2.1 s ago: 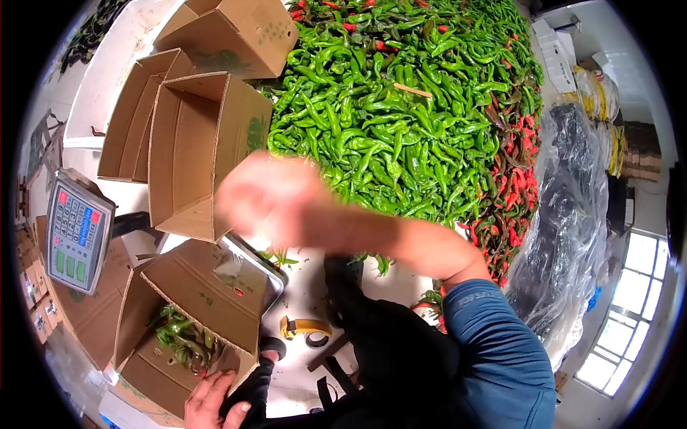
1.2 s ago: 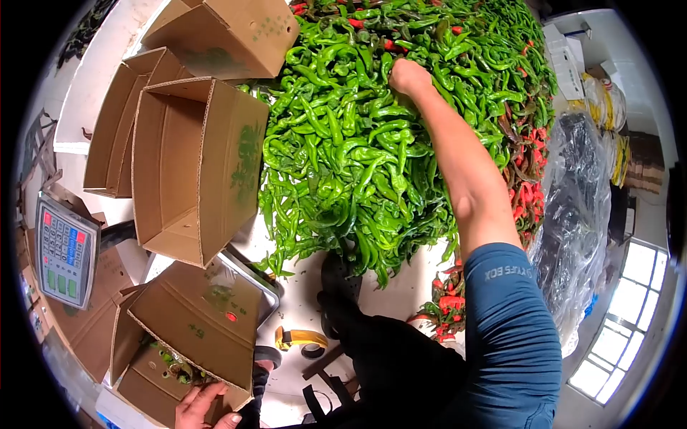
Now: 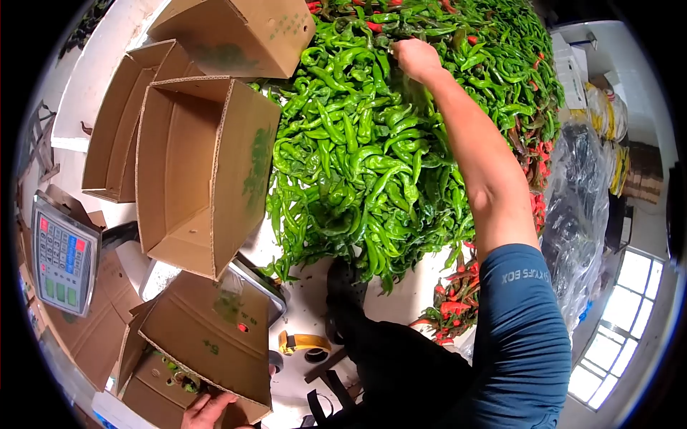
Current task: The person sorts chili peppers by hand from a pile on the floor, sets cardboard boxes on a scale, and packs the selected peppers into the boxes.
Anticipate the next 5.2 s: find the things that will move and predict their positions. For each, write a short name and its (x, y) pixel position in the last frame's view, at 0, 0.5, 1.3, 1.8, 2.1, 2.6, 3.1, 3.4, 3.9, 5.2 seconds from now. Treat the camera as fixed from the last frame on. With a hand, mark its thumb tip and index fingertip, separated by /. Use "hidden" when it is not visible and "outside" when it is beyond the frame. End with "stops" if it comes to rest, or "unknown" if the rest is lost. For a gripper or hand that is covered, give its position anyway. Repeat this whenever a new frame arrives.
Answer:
left hand: outside/(233, 394) (226, 416)/(215, 389) (229, 422)/(221, 401) (178, 403)/(166, 383) (175, 397)/(166, 379) (184, 392)/(177, 376) (190, 388)/(183, 370) (181, 391)/(176, 374) (183, 392)/(177, 374) (187, 388)/(183, 370)
right hand: (402, 56)/(400, 57) (458, 225)/(457, 228) (468, 347)/(469, 349) (395, 71)/(400, 60) (432, 100)/(435, 95) (396, 69)/(396, 45) (386, 69)/(384, 44) (397, 66)/(390, 48) (377, 51)/(406, 25) (385, 45)/(406, 29)

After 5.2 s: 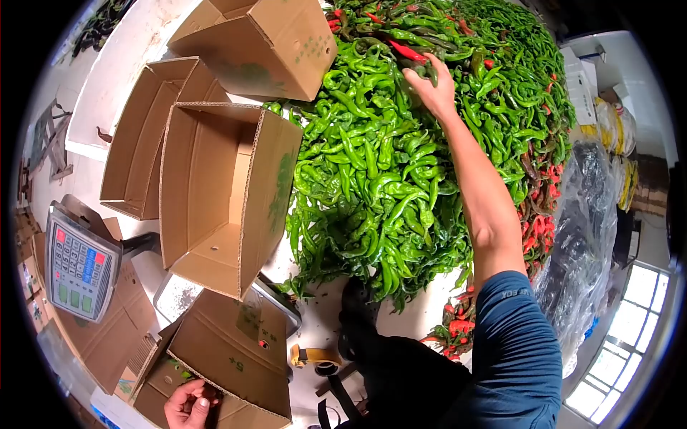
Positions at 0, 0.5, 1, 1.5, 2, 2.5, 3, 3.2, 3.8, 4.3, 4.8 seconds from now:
bunch of dark green peppers with one red: (413, 60) (474, 96) (313, 284) (206, 395) stops
bunch of dark green peppers: (403, 36) (403, 36) (403, 36) (403, 36) (403, 36) (403, 36) (403, 36) (403, 36) (373, 42) (390, 60) (432, 67)
long green pepper: hidden hidden hidden hidden (378, 46) (390, 138) (382, 145) stops
right hand: (406, 72)/(426, 54) (516, 115)/(491, 88) unknown

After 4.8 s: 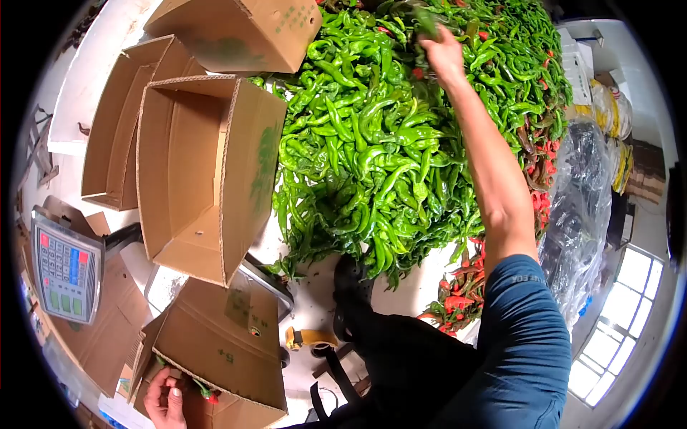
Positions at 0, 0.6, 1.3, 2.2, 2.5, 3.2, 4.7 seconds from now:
bunch of dark green peppers: (426, 27) (197, 421) hidden hidden hidden hidden hidden
bunch of red chili peppers: (418, 74) (418, 74) (422, 56) (412, 51) (421, 53) (385, 56) (503, 233)
right hand: (419, 38)/(425, 23) outside/(183, 428) (415, 63)/(424, 64) (402, 79)/(411, 75) (413, 74)/(411, 74) (398, 75)/(396, 76) (493, 265)/(493, 254)

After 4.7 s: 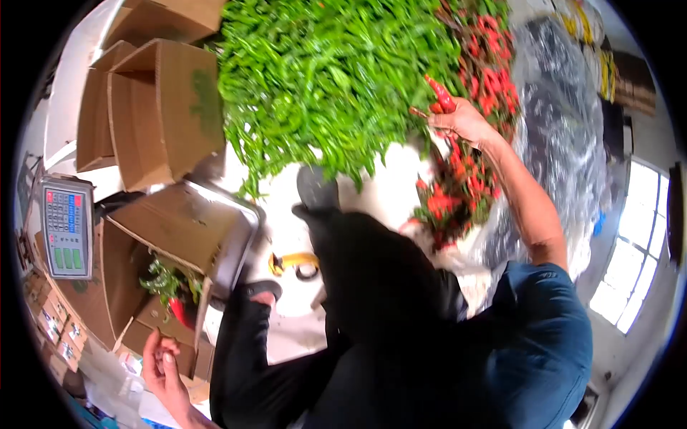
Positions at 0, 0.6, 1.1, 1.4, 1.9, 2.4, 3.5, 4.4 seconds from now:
bunch of red chili peppers: (441, 97) (469, 250) (144, 345) (156, 287) stops
curved light green pepper: hidden hidden hidden hidden (282, 70) (298, 97) (279, 101) (465, 239)
left hand: (168, 351)/(156, 329) (186, 357)/(170, 333) (216, 362)/(188, 333) (225, 369)/(196, 338) (207, 350)/(184, 322) (199, 362)/(177, 335) (228, 344)/(203, 317) (256, 367)/(228, 335)
right hand: (431, 121)/(431, 113) (476, 268)/(475, 258) (158, 339)/(153, 328) (166, 154)/(170, 149) (268, 92)/(272, 90) (303, 84)/(288, 76) (282, 77)/(262, 77) (468, 241)/(464, 236)

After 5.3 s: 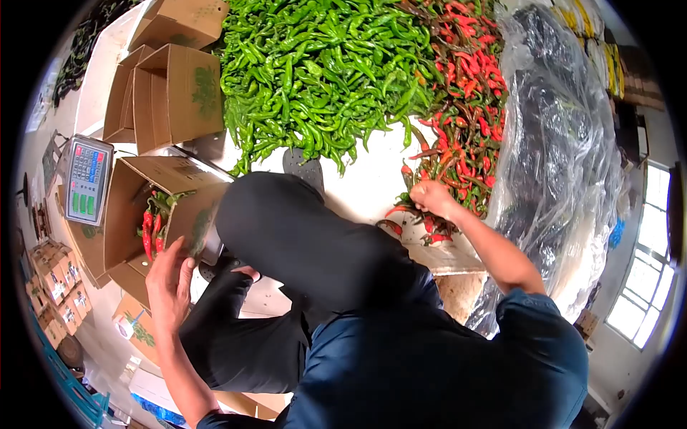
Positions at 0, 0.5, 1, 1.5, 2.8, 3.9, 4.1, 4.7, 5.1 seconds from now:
cardboard box with mixed peppers: (159, 220) (159, 220) (159, 220) (159, 220) (154, 217) (160, 218) (154, 234) (158, 233) (144, 278)
left hand: (188, 260)/(179, 240) (170, 254)/(161, 234) (187, 243)/(182, 222) (182, 230)/(178, 210) (157, 258)/(152, 242) (135, 292)/(143, 297) (134, 296)/(144, 302) (143, 298)/(151, 304) (142, 337)/(148, 338)
right hand: (413, 197)/(415, 202) (349, 100)/(354, 94) (305, 60)/(307, 49) (272, 29)/(271, 20) (295, 23)/(296, 22) (178, 174)/(187, 171) (183, 204)/(190, 194) (172, 194)/(186, 183) (148, 251)/(160, 244)

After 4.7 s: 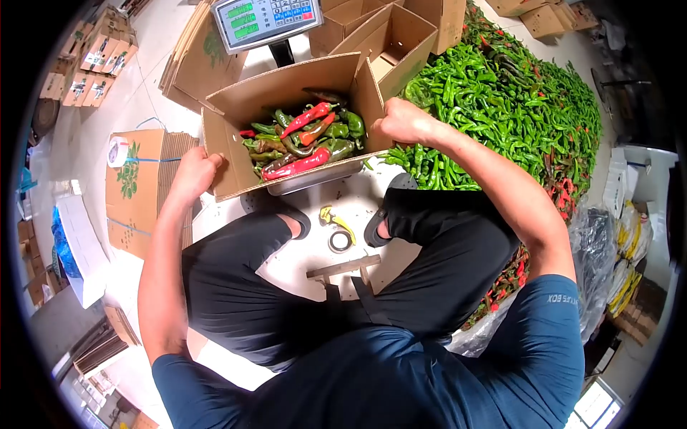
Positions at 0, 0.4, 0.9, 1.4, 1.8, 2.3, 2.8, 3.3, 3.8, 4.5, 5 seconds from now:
cardboard box with mixed peppers: (294, 127) (234, 142) (186, 209) (194, 205) (208, 189) stops
empty cardboard box: (389, 48) (389, 48) (389, 48) (389, 48) (389, 48) (389, 48) (396, 56) (296, 103) (288, 113) stops
left hand: (219, 156)/(216, 170) (163, 185)/(167, 192) (168, 269)/(172, 268) (199, 262)/(204, 258) (231, 253)/(246, 249) (248, 158)/(244, 125) (152, 97)/(149, 83) (162, 113)/(162, 96) (321, 195)/(327, 174) (436, 136)/(419, 124) (442, 132)/(429, 126)
right hand: (381, 126)/(391, 132) (317, 135)/(330, 143) (188, 150)/(189, 147) (267, 128)/(275, 119) (455, 175)/(454, 176) (446, 167)/(449, 153) (424, 67)/(420, 66) (306, 147)/(300, 138) (461, 89)/(469, 71) (464, 124)/(482, 107) (456, 137)/(470, 118)

